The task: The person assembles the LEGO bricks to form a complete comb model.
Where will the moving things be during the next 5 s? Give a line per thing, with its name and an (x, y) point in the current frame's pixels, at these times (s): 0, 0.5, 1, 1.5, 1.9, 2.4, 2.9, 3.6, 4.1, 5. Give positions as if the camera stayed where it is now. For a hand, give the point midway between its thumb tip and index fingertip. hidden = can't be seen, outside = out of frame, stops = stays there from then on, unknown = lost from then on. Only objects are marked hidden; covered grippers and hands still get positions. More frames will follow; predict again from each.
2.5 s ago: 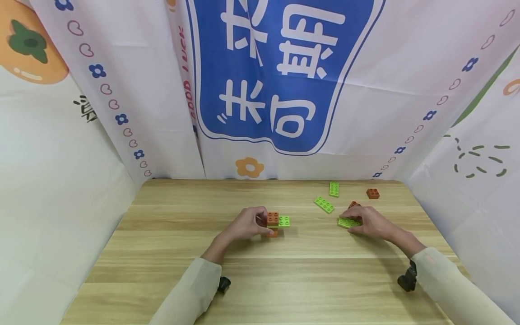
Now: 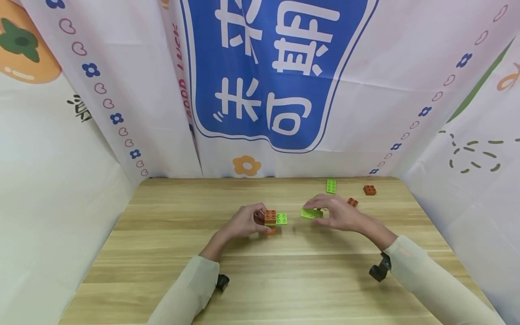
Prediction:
lime green LEGO plate: (312, 214) (303, 212) (295, 211) (285, 211) (279, 213) stops
right hand: (301, 215) (292, 213) (284, 212) (274, 212) (268, 214) (264, 215) stops

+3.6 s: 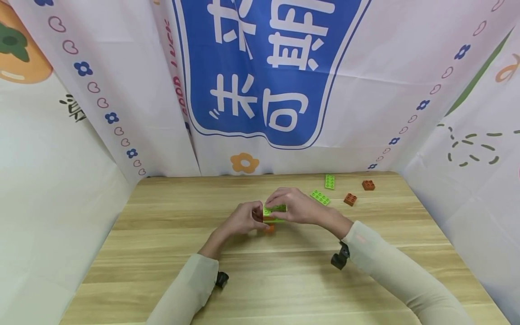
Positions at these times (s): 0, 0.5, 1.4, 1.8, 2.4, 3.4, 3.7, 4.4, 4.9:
right hand: (260, 213) (260, 213) (260, 213) (260, 212) (269, 209) (295, 207) (304, 207) (321, 205) (332, 202)

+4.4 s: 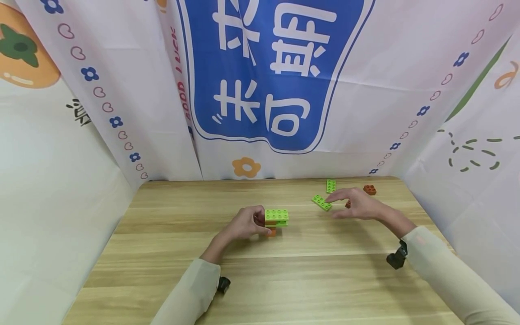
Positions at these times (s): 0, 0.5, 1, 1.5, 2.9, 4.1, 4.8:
brown square LEGO brick: (349, 204) (349, 204) (349, 204) (349, 204) (348, 210) (336, 213) (325, 210)
right hand: (322, 209) (333, 206) (338, 205) (340, 205) (339, 212) (326, 214) (315, 211)

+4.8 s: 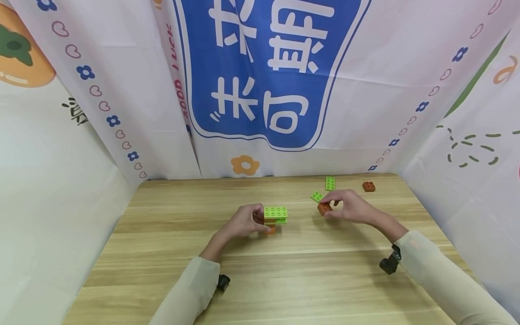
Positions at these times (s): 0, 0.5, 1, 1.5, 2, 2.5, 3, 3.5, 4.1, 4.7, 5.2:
brown square LEGO brick: (324, 208) (314, 205) (308, 205) (299, 205) (287, 205) (277, 205) (272, 206) stops
right hand: (314, 209) (305, 207) (298, 206) (288, 207) (277, 207) (266, 208) (261, 209) stops

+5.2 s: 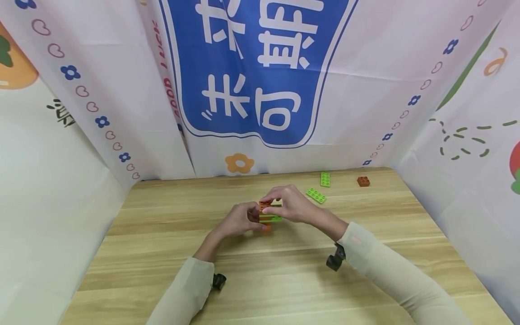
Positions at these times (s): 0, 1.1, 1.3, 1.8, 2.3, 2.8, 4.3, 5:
right hand: (254, 207) (254, 207) (255, 206) (267, 200) (280, 201) (291, 200) (307, 197) (306, 197)

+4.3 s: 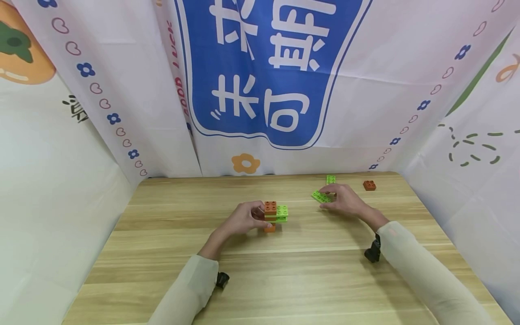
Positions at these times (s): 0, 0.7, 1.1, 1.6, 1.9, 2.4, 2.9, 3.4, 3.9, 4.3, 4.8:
lime green LEGO plate: (322, 198) (322, 197) (321, 199) (320, 202) (319, 203) (314, 202) (307, 201) (301, 199) (296, 200) (290, 201) (283, 203)
right hand: (312, 199) (311, 199) (309, 200) (309, 202) (308, 203) (304, 201) (297, 202) (290, 201) (285, 202) (279, 203) (271, 204)

